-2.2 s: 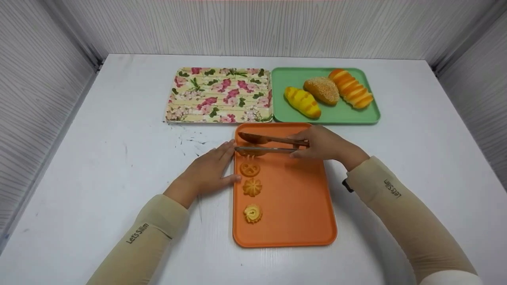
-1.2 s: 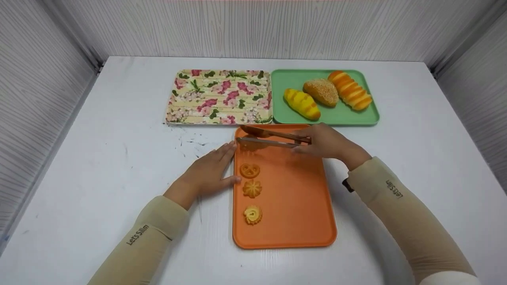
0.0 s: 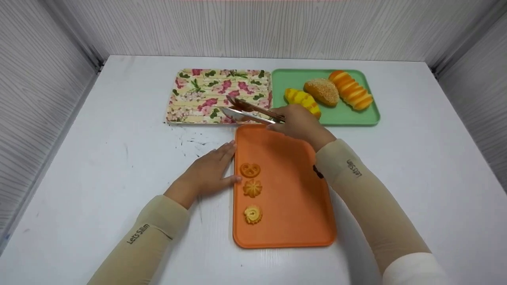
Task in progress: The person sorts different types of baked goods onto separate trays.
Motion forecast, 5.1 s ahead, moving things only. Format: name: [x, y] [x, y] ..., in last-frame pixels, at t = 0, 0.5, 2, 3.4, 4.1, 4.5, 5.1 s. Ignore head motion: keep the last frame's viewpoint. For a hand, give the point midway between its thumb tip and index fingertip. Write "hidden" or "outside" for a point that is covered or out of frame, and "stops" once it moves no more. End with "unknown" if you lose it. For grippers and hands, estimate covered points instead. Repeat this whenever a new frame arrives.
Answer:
metal serving tongs: [254, 114] [244, 113] [251, 109] [279, 153] [276, 162] stops
dark brown pretzel cookie: [237, 109] [227, 109] [226, 115] stops
right hand: [263, 117] [250, 119] [258, 111] [288, 152] [287, 161] stops

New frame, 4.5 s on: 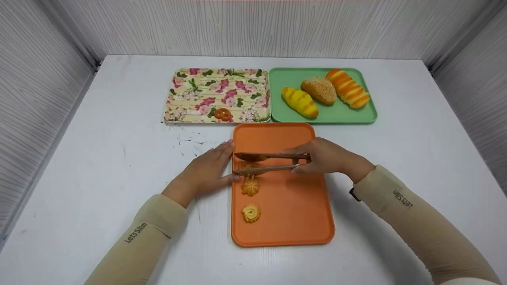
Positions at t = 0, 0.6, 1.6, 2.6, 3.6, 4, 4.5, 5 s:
metal serving tongs: [273, 162] [271, 162] [273, 123] [262, 104] [272, 101] [275, 108] [280, 133] [282, 163]
light golden pretzel cookie: [248, 167] [248, 166] [247, 120] [252, 112] stops
right hand: [283, 160] [283, 161] [279, 125] [267, 109] [280, 106] [284, 113] [288, 135] [293, 163]

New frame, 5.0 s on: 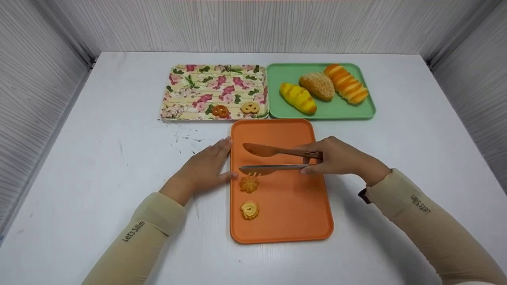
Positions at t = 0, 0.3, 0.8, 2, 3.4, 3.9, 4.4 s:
metal serving tongs: [280, 159] [281, 167] [277, 176] [275, 172] [270, 103] [268, 91] [267, 92]
flower-shaped cookie: [249, 184] [249, 184] [249, 184] [249, 176] [253, 98] [250, 91] [254, 93]
right hand: [291, 159] [291, 166] [287, 173] [287, 169] [279, 107] [273, 98] [274, 98]

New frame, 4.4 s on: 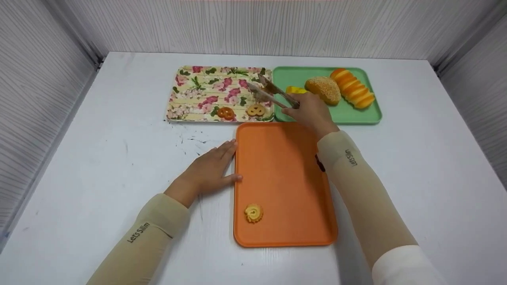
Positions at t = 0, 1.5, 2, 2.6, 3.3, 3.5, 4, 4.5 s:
metal serving tongs: [273, 95] [279, 101] [278, 139] [283, 176] [282, 203] [282, 204] [281, 202] [282, 199]
right hand: [280, 101] [288, 108] [288, 143] [294, 176] [294, 198] [293, 199] [293, 199] [296, 196]

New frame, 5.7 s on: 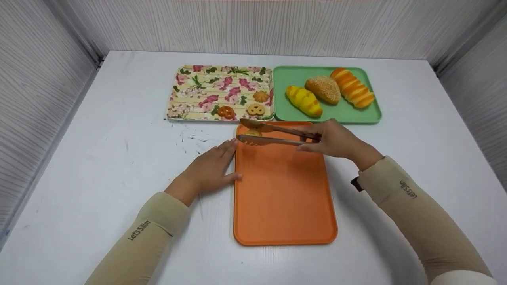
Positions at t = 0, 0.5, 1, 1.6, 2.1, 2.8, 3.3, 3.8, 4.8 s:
metal serving tongs: [280, 135] [272, 108] [263, 101] [256, 100] [255, 100] [276, 85] [327, 76] [378, 85] [406, 110]
round swirl cookie: [253, 135] [249, 103] [246, 98] [242, 98] stops
right hand: [290, 140] [279, 112] [270, 107] [261, 104] [262, 103] [280, 92] [328, 81] [376, 89] [396, 113]

